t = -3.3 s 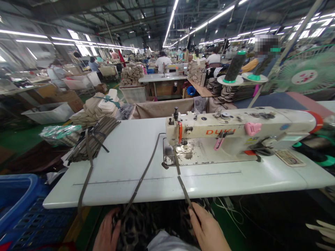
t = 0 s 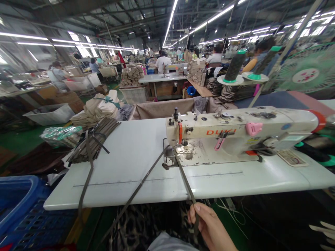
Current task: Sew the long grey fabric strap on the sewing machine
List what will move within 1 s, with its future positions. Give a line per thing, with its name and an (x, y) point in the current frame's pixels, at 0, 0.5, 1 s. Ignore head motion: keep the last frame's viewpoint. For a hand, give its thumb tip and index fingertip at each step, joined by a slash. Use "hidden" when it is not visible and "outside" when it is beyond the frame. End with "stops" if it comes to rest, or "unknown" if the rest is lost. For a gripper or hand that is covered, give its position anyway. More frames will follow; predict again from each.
right hand: (194, 203)/(193, 218) (190, 211)/(194, 226) (187, 206)/(185, 217)

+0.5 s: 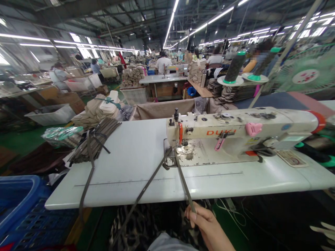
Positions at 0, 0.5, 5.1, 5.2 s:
right hand: (190, 211)/(194, 226) (187, 206)/(185, 217) stops

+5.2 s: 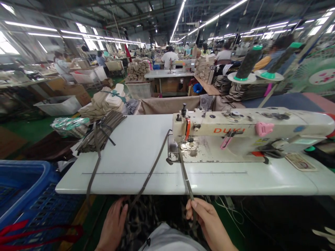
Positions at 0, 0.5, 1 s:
left hand: (124, 208)/(126, 199) (106, 223)/(113, 215) (102, 229)/(106, 216)

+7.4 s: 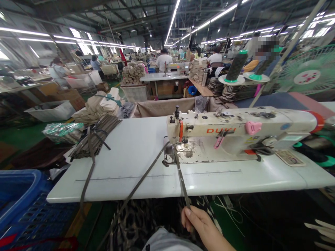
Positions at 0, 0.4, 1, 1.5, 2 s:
right hand: (185, 206)/(184, 224) (188, 205)/(186, 224) (190, 202)/(188, 223) (186, 202)/(182, 203) (188, 202)/(185, 211)

